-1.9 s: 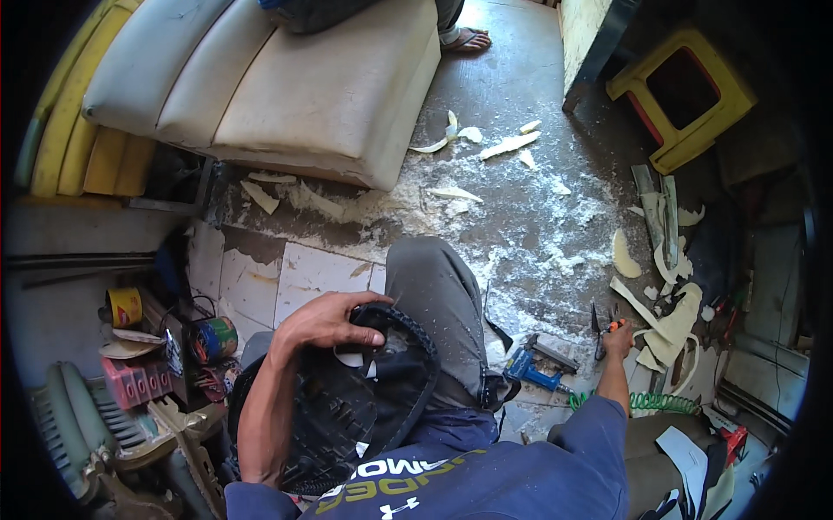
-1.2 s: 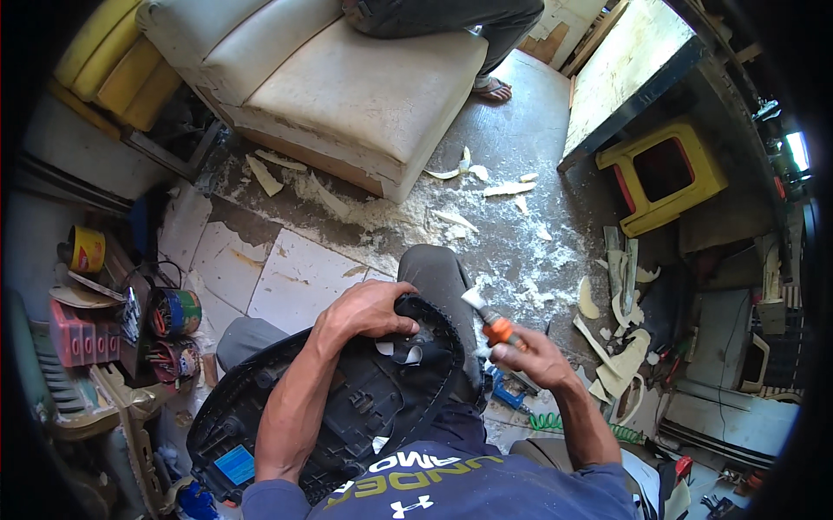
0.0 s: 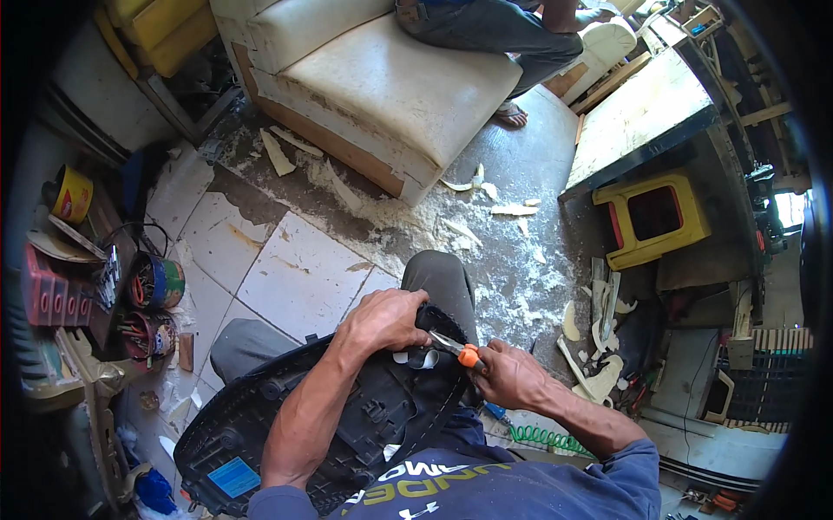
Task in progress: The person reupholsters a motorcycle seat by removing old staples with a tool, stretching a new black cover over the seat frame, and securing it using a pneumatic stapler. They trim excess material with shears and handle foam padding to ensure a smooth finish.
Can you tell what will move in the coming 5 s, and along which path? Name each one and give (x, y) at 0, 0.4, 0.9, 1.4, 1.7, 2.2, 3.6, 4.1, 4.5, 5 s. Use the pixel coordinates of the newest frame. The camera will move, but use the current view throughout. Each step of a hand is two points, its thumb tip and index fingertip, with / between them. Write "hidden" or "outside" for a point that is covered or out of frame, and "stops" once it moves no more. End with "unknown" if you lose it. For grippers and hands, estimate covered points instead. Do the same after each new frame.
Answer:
black motorcycle seat: (331, 419) (330, 417) (328, 420) (328, 419) (326, 417) (338, 401) (334, 403) (336, 400) (341, 398) (341, 389)
orange-handled pliers: (466, 354) (509, 355) (481, 365) (481, 366) (522, 330) (493, 336) stops
left hand: (425, 342)/(419, 301) (421, 338)/(411, 300) (429, 339)/(414, 309) (430, 337)/(416, 310) (427, 348)/(410, 308) (436, 366)/(442, 349) (447, 396)/(444, 387) (439, 413)/(443, 404) (449, 411)/(445, 404) (446, 405)/(443, 398)
right hand: (472, 376)/(482, 365) (503, 364)/(505, 373) (479, 369)/(474, 388) (480, 373)/(477, 388) (510, 343)/(514, 349) (446, 358)/(438, 312) (451, 375)/(449, 347) (457, 397)/(448, 355) (461, 401)/(439, 358) (462, 390)/(453, 359)

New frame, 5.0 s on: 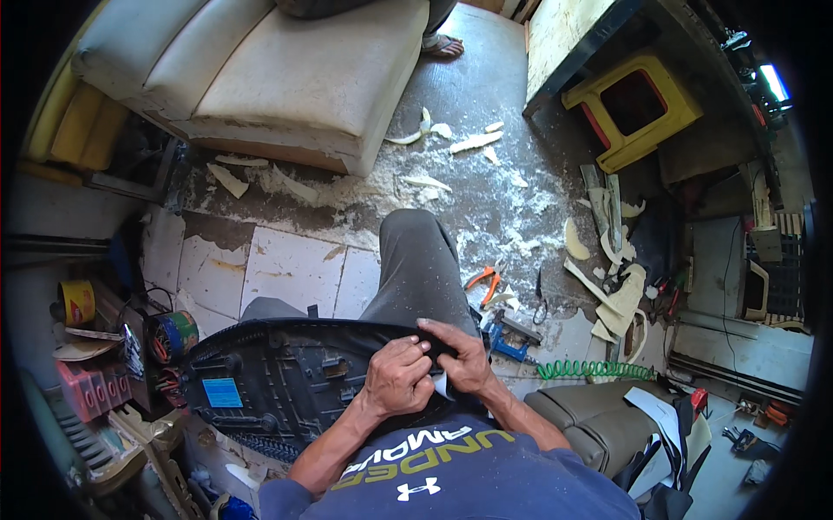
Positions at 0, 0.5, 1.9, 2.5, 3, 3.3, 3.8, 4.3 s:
black motorcycle seat: (323, 385) (296, 371) (288, 363) stops
blue pneumatic stapler: (510, 338) (509, 334) (457, 345) (463, 350) (473, 353) (475, 354) (459, 351) (479, 352)
left hand: (425, 376)/(421, 369) (415, 383)/(415, 376) (431, 391)/(438, 375) (428, 389)/(439, 370) (425, 389)/(437, 376) (424, 390)/(436, 380) (424, 384)/(435, 371) (422, 383)/(434, 373)
right hand: (447, 354)/(426, 326) (503, 353)/(508, 333) (465, 349)/(460, 337) (476, 356)/(463, 340) (488, 358)/(469, 342) (496, 362)/(468, 343) (473, 354)/(470, 341) (492, 368)/(482, 344)

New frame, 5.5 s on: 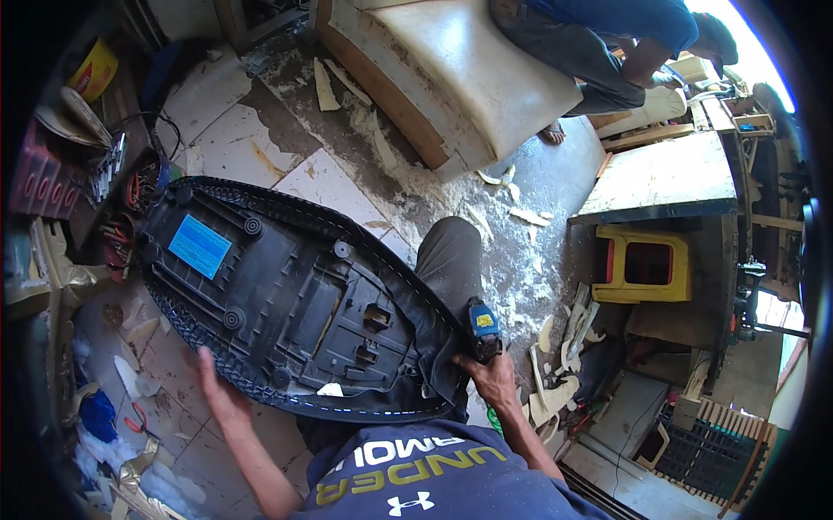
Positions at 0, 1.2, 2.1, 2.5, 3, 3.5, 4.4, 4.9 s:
black motorcycle seat: (299, 304) (391, 233) (395, 216) (392, 219) (392, 215) (334, 232) (398, 334) (394, 321)
blue pneumatic stapler: (484, 330) (461, 374) (453, 372) (458, 365) (461, 361) (485, 333) hidden hidden
left hand: (201, 347)/(185, 334) (332, 218)/(260, 123) (359, 198)/(286, 119) (358, 202)/(287, 122) (347, 208)/(285, 122) (236, 213)/(222, 170) (271, 389)/(279, 364) (169, 212)/(178, 204)
right hand: (457, 360)/(479, 333) (461, 393)/(458, 360) (456, 394)/(457, 361) (459, 384)/(457, 350) (463, 382)/(464, 351) (486, 350)/(493, 331) (524, 337)/(515, 320) (562, 350)/(544, 323)

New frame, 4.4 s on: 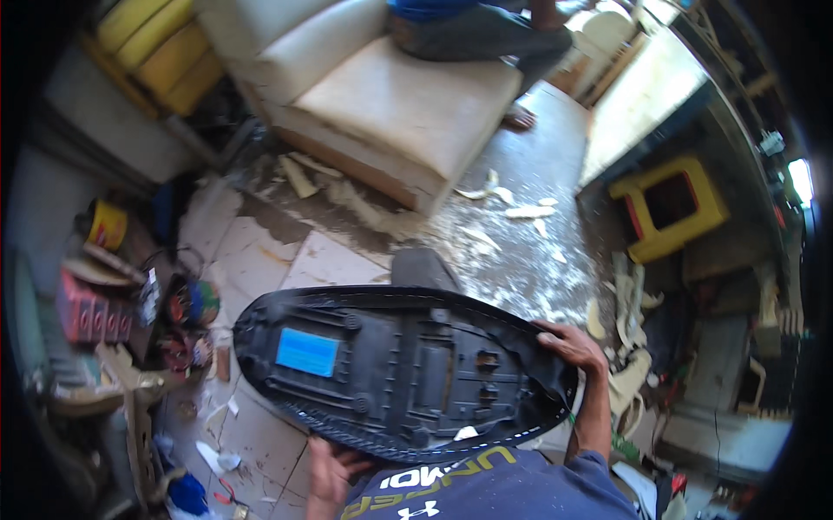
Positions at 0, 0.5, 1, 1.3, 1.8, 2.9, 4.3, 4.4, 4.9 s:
black motorcycle seat: (404, 372) (403, 364) (407, 341) (390, 334) (448, 338) (760, 114) (730, 82) (732, 82) (738, 93)
left hand: (307, 439)/(316, 420) (205, 323)/(212, 315) (195, 324)/(202, 335) (200, 345)/(201, 357) (442, 256)/(463, 260) (702, 179)/(654, 193) (733, 123)/(717, 137) (725, 105)/(703, 91) (773, 254)/(768, 267)
right hand: (536, 338)/(529, 322) (594, 333)/(567, 313) (585, 289)/(576, 291) (409, 340)/(437, 297) (568, 258)/(554, 266) unknown

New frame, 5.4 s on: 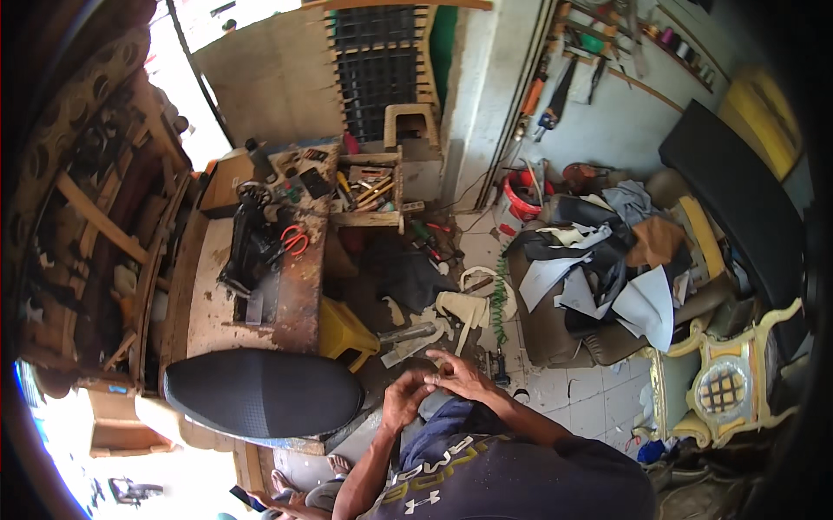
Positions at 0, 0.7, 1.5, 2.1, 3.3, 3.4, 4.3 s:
black motorcycle seat: (263, 393) (263, 393) (263, 393) (263, 393) (259, 399) (258, 396) (244, 395)
left hand: (433, 385)/(431, 381) (425, 352)/(406, 345) (470, 349)/(467, 358) (471, 344)/(474, 351) (264, 431)/(277, 441) (254, 420)/(266, 434) (276, 440)/(278, 441)
right hand: (428, 379)/(427, 355) (509, 240)/(506, 234) (534, 196)/(538, 200) (483, 286)/(491, 291) (280, 364)/(293, 358) (280, 360)/(287, 340) (287, 308)/(279, 302)

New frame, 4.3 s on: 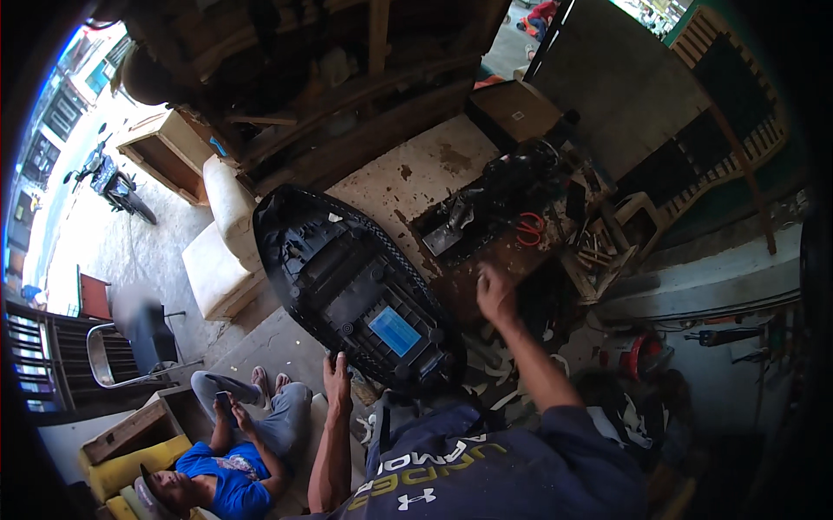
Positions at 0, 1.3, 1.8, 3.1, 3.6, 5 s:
black motorcycle seat: (357, 291) (415, 344) (415, 346) (400, 309) (394, 303) (366, 294)
red-handled shears: (528, 229) (433, 420) (434, 413) (470, 395) (478, 385) (481, 362)
left hand: (341, 353)/(337, 348) (445, 381)/(448, 377) (440, 381)/(442, 379) (447, 378)/(447, 372) (454, 385)/(458, 378) (466, 392)/(469, 386)
right hand: (482, 279)/(481, 265) (431, 408)/(409, 418) (433, 402)/(407, 403) (461, 384)/(443, 396) (465, 381)/(458, 395) (470, 360)/(473, 375)

